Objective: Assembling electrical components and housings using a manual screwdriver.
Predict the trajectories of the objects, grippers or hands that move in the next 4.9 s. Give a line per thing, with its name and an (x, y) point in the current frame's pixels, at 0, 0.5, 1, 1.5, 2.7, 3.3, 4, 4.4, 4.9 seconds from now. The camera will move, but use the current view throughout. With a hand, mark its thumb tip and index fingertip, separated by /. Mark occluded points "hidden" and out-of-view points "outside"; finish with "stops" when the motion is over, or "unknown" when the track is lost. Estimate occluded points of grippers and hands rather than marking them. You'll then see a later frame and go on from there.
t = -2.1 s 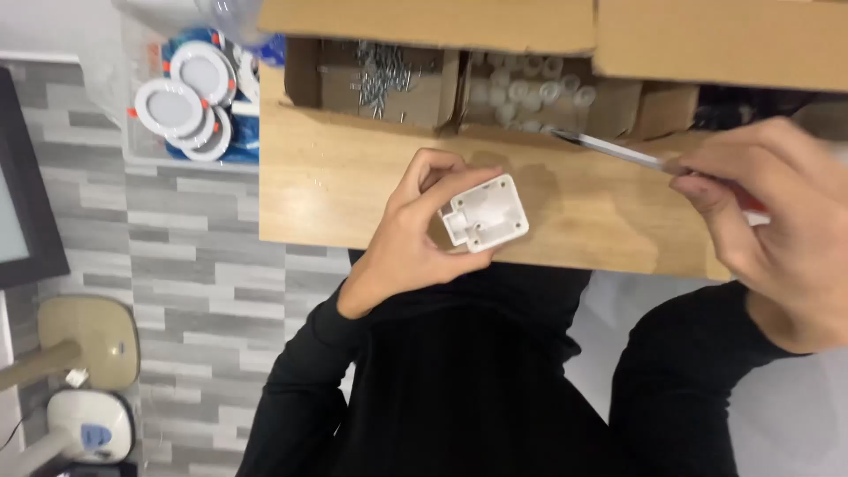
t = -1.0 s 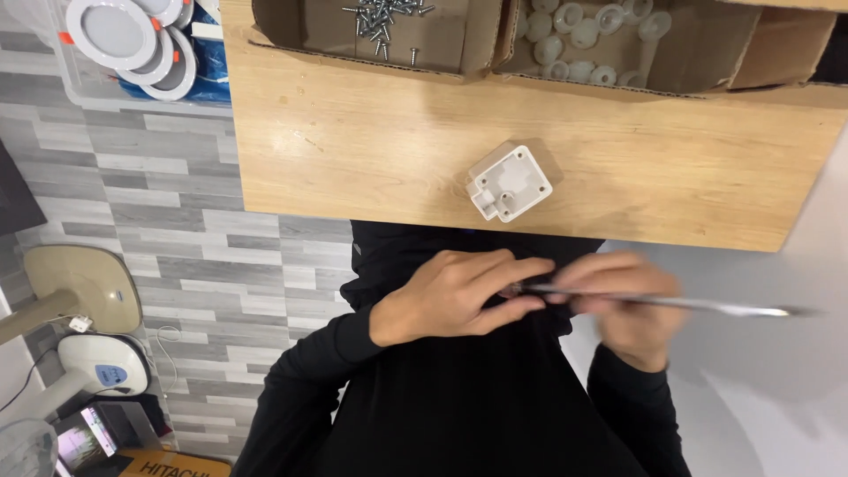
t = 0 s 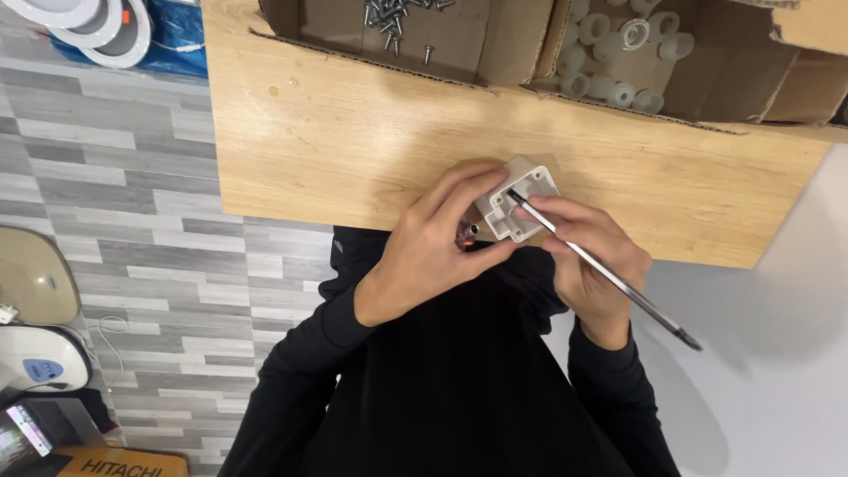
metal screwdriver shaft: (604, 270) (599, 289) (591, 286) (596, 288) (590, 291) (599, 292) (585, 292) (575, 293) (575, 296)
right hand: (550, 236)/(551, 237) (549, 257)/(536, 232) (537, 244)/(534, 231) (544, 245)/(536, 235) (522, 255)/(522, 231) (529, 262)/(523, 237) (510, 254)/(515, 231) (511, 257)/(514, 234) (521, 266)/(522, 247)

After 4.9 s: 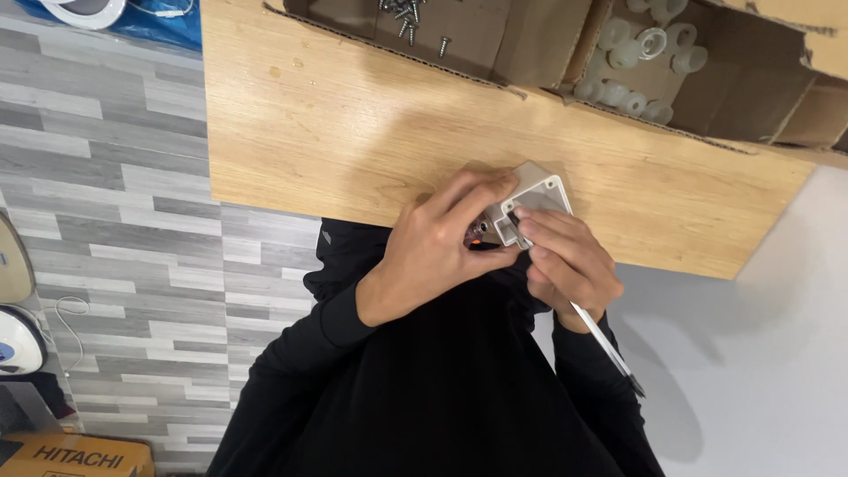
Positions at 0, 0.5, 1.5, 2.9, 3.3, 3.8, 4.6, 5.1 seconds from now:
metal screwdriver shaft: (576, 305) (556, 294) (559, 287) (567, 298) (558, 294) stops
right hand: (524, 272)/(525, 253) (518, 252)/(528, 256) (520, 244)/(533, 254) (518, 246)/(532, 262) (519, 244)/(522, 249) (519, 241)/(531, 251) stops

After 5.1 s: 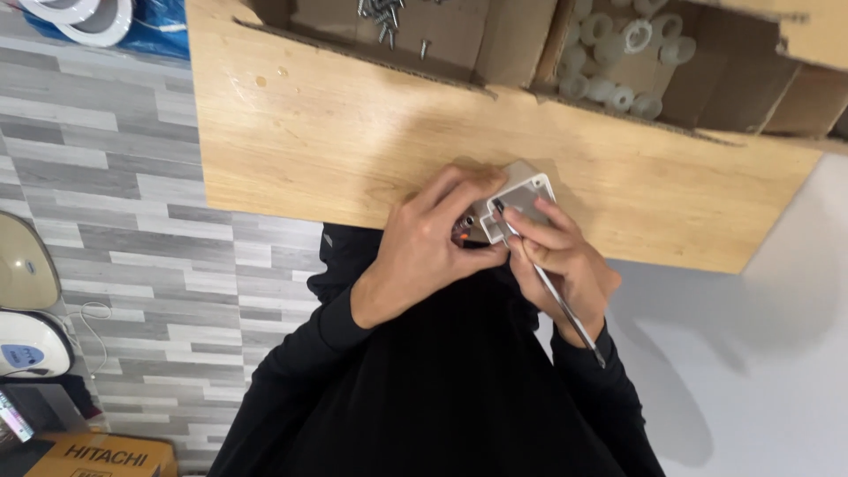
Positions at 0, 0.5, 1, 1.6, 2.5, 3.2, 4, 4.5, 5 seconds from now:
right hand: (507, 233)/(512, 236) (504, 226)/(515, 231) (509, 230)/(523, 243) (505, 239)/(518, 243) (505, 228)/(519, 234) (508, 232)/(521, 241) (512, 238)/(525, 247) (515, 240)/(527, 249) (506, 238)/(521, 245)

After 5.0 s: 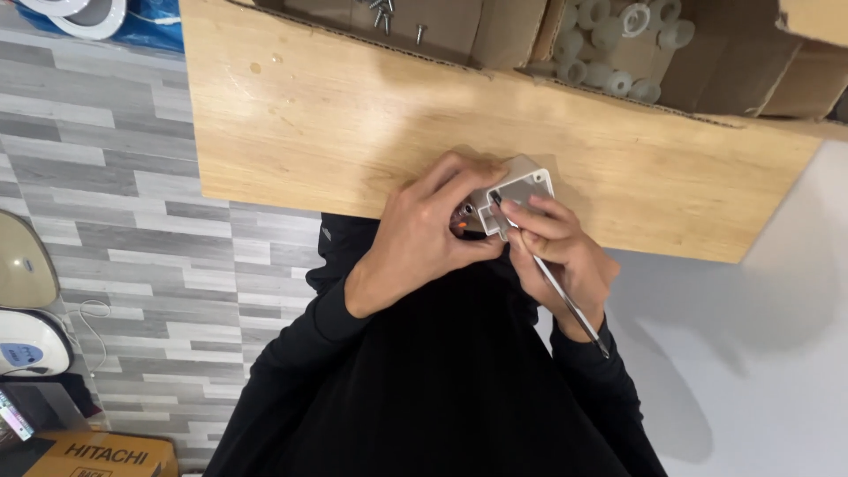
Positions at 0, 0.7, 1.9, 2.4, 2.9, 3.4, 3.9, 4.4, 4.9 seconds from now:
metal screwdriver shaft: (550, 277) (554, 276) (554, 283) (552, 283) (553, 283) (550, 286) (553, 287) (559, 289) (609, 283)
right hand: (504, 226)/(518, 233) (507, 220)/(518, 230) (508, 225)/(520, 236) (502, 227)/(514, 238) (507, 224)/(520, 235) (504, 227)/(516, 240) (509, 222)/(518, 237) (512, 238)/(525, 248) (576, 231)/(588, 239)

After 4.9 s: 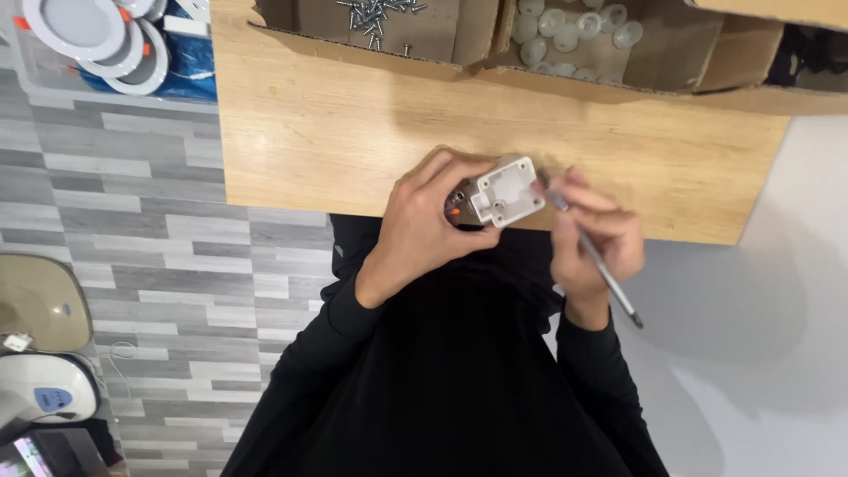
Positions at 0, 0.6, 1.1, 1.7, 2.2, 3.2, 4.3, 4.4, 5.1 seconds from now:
white plastic housing: (507, 192) outside (492, 332) (515, 434) (480, 224) (470, 194) (468, 192) (461, 193) (473, 209)
metal screwdriver shaft: (592, 252) (624, 219) (605, 220) (606, 222) (602, 207) (635, 202) (632, 202) (632, 204) (620, 212)
red screwdriver handle: (456, 205) outside (391, 342) (386, 450) (415, 243) (420, 208) (418, 202) (417, 198) (428, 207)
left hand: (494, 222)/(490, 169) outside (488, 358)/(451, 289) outside/(474, 407) (487, 255)/(448, 199) (486, 217)/(439, 196) (452, 229)/(466, 158) (476, 246)/(450, 151) (481, 268)/(469, 169)
right hand: (556, 207)/(569, 215) (599, 175)/(610, 185) (576, 175)/(588, 188) (576, 178)/(588, 187) (573, 165)/(590, 165) (594, 179)/(594, 166) (590, 180)/(588, 167) (589, 181)/(589, 168) (572, 183)/(576, 173)

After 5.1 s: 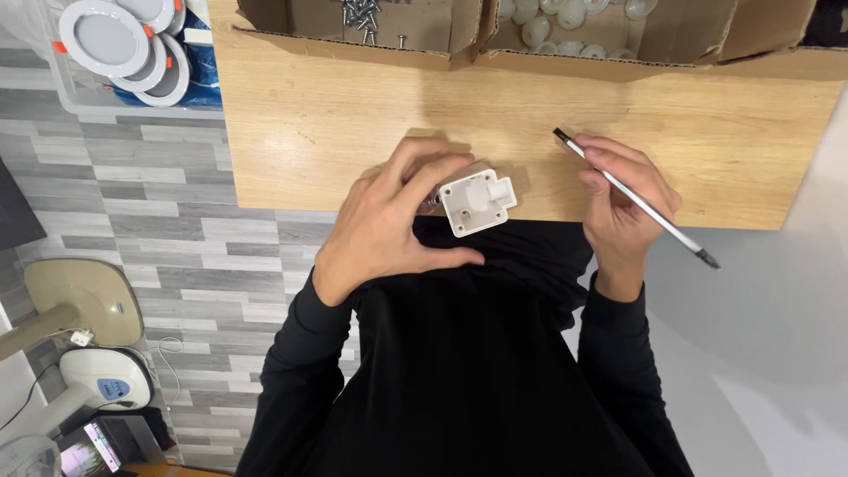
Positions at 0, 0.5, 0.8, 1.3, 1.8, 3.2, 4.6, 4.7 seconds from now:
metal screwdriver shaft: (636, 197) (559, 272) (541, 271) (536, 270) (535, 265) (531, 265) stops
red screwdriver handle: (429, 201) (444, 224) (444, 219) stops
left hand: (487, 262)/(469, 160) (505, 246)/(478, 161) (513, 242)/(485, 171) (510, 232)/(479, 171) stops
right hand: (581, 169)/(587, 158) (510, 231)/(521, 226) (497, 228)/(505, 224) (502, 222)/(510, 230) (491, 215)/(502, 218) (492, 214)/(503, 219) (493, 208)/(502, 211) (491, 207)/(501, 212)

